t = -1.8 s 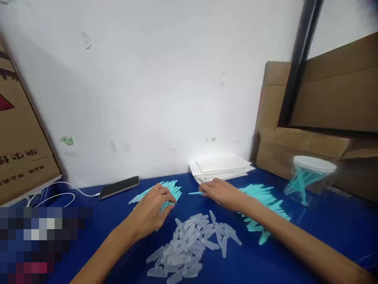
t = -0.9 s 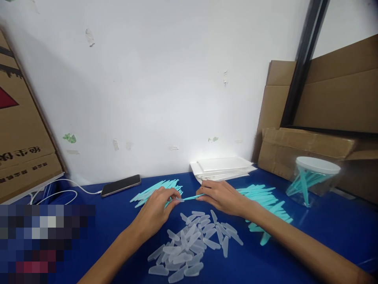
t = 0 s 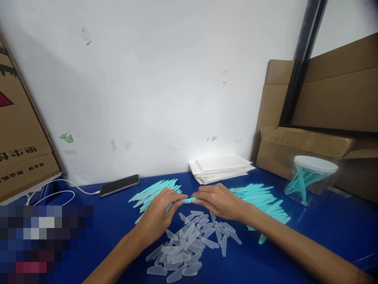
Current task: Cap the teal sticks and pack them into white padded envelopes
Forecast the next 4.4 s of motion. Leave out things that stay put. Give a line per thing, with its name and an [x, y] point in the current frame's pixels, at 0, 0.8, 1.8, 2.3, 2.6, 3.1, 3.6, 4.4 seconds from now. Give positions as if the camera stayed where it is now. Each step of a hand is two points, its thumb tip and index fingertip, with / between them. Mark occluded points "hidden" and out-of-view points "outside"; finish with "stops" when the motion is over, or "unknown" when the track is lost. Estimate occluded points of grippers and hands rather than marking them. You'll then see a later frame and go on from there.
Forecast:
teal stick: hidden hidden [229, 188] [218, 187] [214, 188] [205, 186] [197, 195] [192, 207]
translucent plastic cap: hidden hidden hidden hidden [182, 214] [179, 200] [177, 196] [182, 208]
left hand: [183, 200]/[190, 198] [153, 186]/[156, 184] [181, 212]/[186, 210] [181, 216]/[185, 220] [179, 215]/[183, 216] [176, 201]/[183, 202] [182, 195]/[180, 196] [189, 207]/[185, 212]
right hand: [196, 202]/[192, 199] [221, 186]/[219, 184] [229, 186]/[229, 187] [215, 189]/[215, 188] [211, 190]/[213, 191] [205, 185]/[202, 186] [201, 196]/[191, 193] [193, 213]/[185, 196]

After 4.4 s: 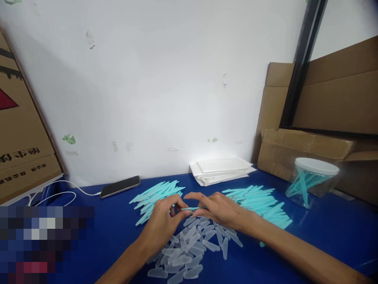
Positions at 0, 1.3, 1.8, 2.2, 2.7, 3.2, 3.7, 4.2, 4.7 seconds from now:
teal stick: hidden [227, 198] [210, 194] [205, 190] [197, 197] [193, 201] [191, 197] [192, 196] [190, 193]
translucent plastic cap: hidden hidden hidden [185, 213] [184, 203] [180, 200] [181, 197] [182, 197] [177, 194]
left hand: [190, 209]/[186, 213] [160, 196]/[159, 196] [179, 218]/[200, 210] [181, 212]/[183, 215] [179, 207]/[181, 208] [180, 200]/[186, 200] [184, 197]/[184, 197] [186, 197]/[185, 196] [182, 193]/[185, 192]
right hand: [194, 215]/[186, 198] [222, 203]/[221, 200] [210, 195]/[209, 196] [210, 190]/[202, 190] [201, 197]/[195, 195] [198, 202]/[192, 199] [198, 200]/[192, 197] [198, 200]/[190, 192] [199, 197]/[194, 191]

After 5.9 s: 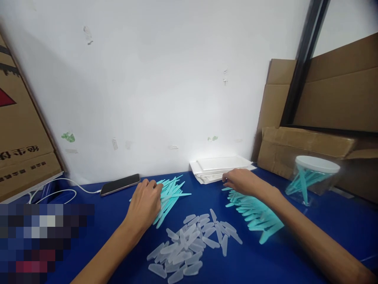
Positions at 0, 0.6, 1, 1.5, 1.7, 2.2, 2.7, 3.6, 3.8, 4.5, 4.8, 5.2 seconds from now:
teal stick: [229, 189] [224, 187] [217, 187] [208, 185] [204, 184] [192, 197] [192, 194] [188, 203] hidden hidden hidden hidden
translucent plastic cap: hidden hidden hidden [190, 214] [186, 201] [182, 198] [182, 197] [181, 204] hidden hidden hidden hidden
left hand: [158, 190]/[162, 190] [165, 194]/[164, 201] [185, 210]/[189, 209] [189, 213]/[191, 216] [183, 204]/[189, 203] [184, 199]/[186, 196] [184, 199]/[184, 198] [187, 204]/[190, 207] [185, 206]/[192, 206] [163, 192]/[162, 195] [162, 194]/[161, 201] [166, 193]/[166, 200]
right hand: [226, 185]/[226, 183] [226, 186]/[223, 187] [219, 186]/[217, 186] [221, 184]/[207, 182] [217, 184]/[202, 183] [198, 199]/[191, 194] [198, 197]/[193, 193] [198, 204]/[188, 198] [197, 205]/[191, 201] [238, 190]/[234, 186] [237, 193]/[235, 190] [230, 187]/[231, 187]

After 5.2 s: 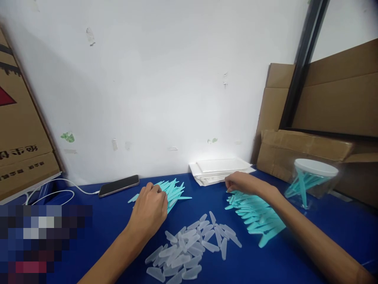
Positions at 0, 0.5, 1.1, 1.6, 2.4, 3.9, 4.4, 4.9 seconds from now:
teal stick: [234, 192] [220, 194] [196, 196] [192, 201] [193, 196] [190, 201] [191, 207] hidden
translucent plastic cap: hidden [173, 238] [177, 199] [182, 198] [181, 196] [180, 201] [186, 208] hidden
left hand: [165, 195]/[165, 202] [175, 233]/[178, 231] [181, 196]/[179, 197] [186, 197]/[179, 199] [183, 192]/[176, 195] [186, 198]/[178, 201] [185, 209]/[191, 208] [154, 190]/[154, 194]
right hand: [229, 190]/[230, 190] [224, 179]/[217, 178] [202, 197]/[189, 193] [196, 204]/[189, 197] [197, 200]/[190, 190] [196, 203]/[197, 207] [196, 206]/[197, 206] [235, 194]/[233, 190]

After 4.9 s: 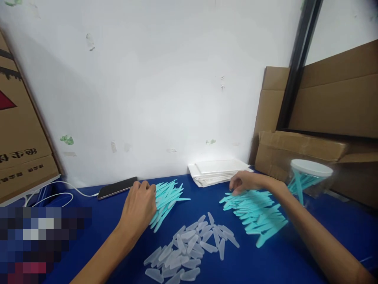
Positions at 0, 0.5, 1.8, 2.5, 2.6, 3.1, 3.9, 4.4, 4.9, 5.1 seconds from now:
teal stick: [232, 195] [224, 193] [196, 190] [193, 197] [192, 196] hidden hidden hidden hidden hidden
teal stick: hidden hidden hidden hidden hidden [223, 191] [216, 182] [193, 195] [190, 202] [189, 205]
translucent plastic cap: hidden hidden hidden hidden hidden hidden [189, 234] [176, 197] [181, 204] [182, 206]
left hand: [153, 191]/[153, 196] [156, 195]/[153, 202] [172, 198]/[177, 197] [179, 202]/[186, 197] [177, 201]/[184, 195] [153, 196]/[158, 195] [191, 230]/[191, 233] [178, 192]/[174, 196] [185, 200]/[180, 205] [186, 204]/[181, 210]
right hand: [233, 195]/[231, 190] [228, 196]/[230, 194] [205, 188]/[205, 192] [198, 197]/[196, 198] [200, 192]/[198, 192] [224, 193]/[223, 191] [213, 185]/[215, 185] [200, 195]/[192, 192] [195, 204]/[186, 197] [193, 208]/[184, 199]

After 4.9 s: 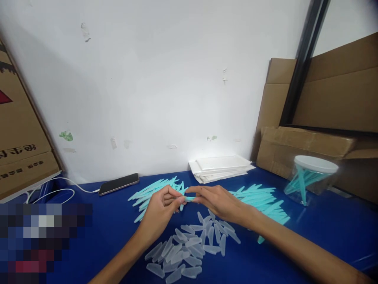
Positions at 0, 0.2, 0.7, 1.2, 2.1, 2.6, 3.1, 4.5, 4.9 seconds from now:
teal stick: [191, 199] [190, 202] [184, 186] hidden hidden hidden hidden hidden hidden
teal stick: hidden hidden [224, 192] [216, 191] [198, 186] [193, 193] [192, 193] [169, 181] hidden
left hand: [186, 196]/[181, 201] [187, 200]/[182, 206] [169, 191]/[174, 190] [178, 205]/[181, 206] [180, 195]/[186, 193] [180, 188]/[177, 193] [180, 188]/[178, 194] [159, 188]/[160, 188] [169, 195]/[166, 191]
right hand: [195, 200]/[186, 193] [194, 204]/[185, 195] [211, 183]/[211, 182] [215, 189]/[215, 192] [202, 189]/[195, 185] [199, 195]/[191, 191] [198, 195]/[190, 189] [212, 175]/[214, 178] [211, 177]/[222, 184]

